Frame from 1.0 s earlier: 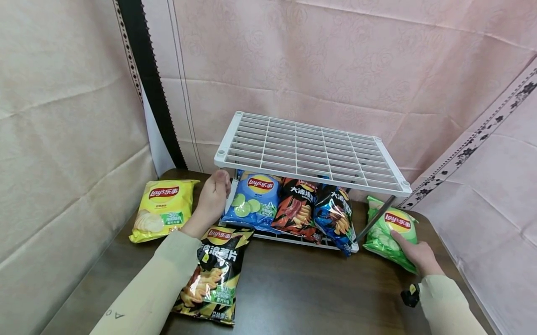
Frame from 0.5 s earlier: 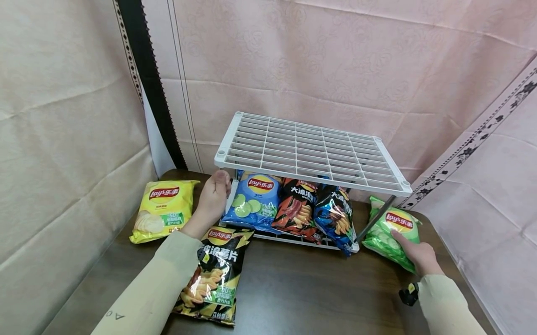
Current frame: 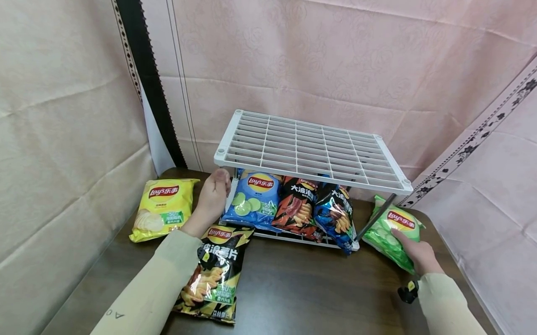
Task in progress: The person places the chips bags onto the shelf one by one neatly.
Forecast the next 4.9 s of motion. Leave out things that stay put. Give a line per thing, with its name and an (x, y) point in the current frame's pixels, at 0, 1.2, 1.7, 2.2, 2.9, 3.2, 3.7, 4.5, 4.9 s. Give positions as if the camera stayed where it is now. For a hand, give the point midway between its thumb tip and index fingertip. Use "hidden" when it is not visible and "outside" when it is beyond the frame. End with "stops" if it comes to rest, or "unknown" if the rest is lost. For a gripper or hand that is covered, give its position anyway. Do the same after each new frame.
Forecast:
green Lay's chips bag: (393, 233) (453, 210) hidden hidden (390, 143) (385, 145) (379, 146) stops
right hand: (408, 237) (461, 216) unknown

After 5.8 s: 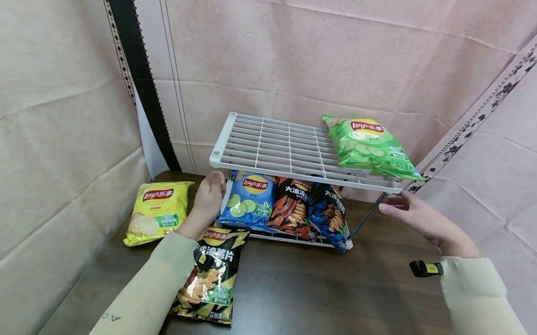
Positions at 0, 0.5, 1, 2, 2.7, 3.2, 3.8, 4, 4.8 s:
left hand: (217, 179) (218, 180) (218, 179) (216, 204) (195, 236) (190, 255) (194, 259) (196, 258) (206, 262)
right hand: (385, 196) (361, 200) (363, 201) (368, 199) stops

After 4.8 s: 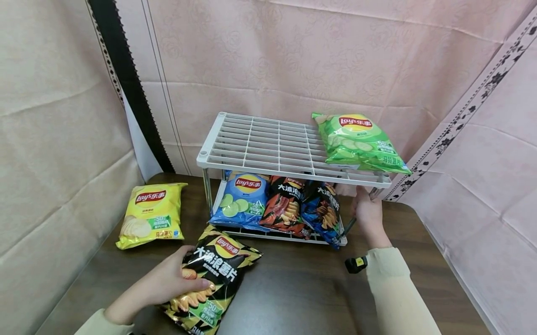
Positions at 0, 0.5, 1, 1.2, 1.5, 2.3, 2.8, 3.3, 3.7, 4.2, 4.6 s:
black and yellow Lay's chips bag: (208, 281) (209, 285) (219, 271) (224, 254) (227, 213) (247, 123) (264, 126) (270, 133) (273, 136) (281, 138) (291, 139)
left hand: (198, 262) (202, 269) (207, 250) (208, 234) (208, 200) (228, 122) (244, 116) (251, 120) (259, 134) (270, 142) (281, 144)

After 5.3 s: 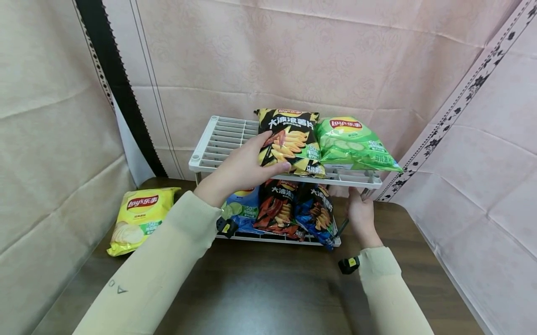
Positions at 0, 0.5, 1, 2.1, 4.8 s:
left hand: (278, 146) (259, 147) (192, 145) (126, 211) unknown

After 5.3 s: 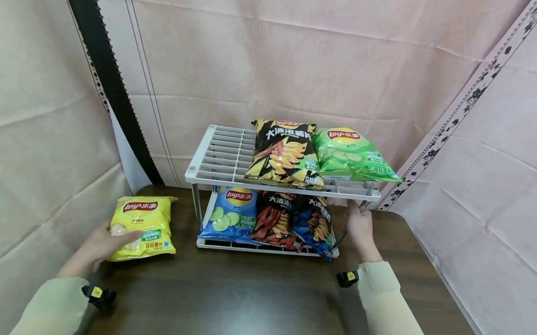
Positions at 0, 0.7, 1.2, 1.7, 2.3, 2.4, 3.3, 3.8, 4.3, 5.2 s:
yellow Lay's chips bag: hidden (129, 198) (123, 168) (123, 151) (155, 141) (161, 141) (203, 138) (209, 143) stops

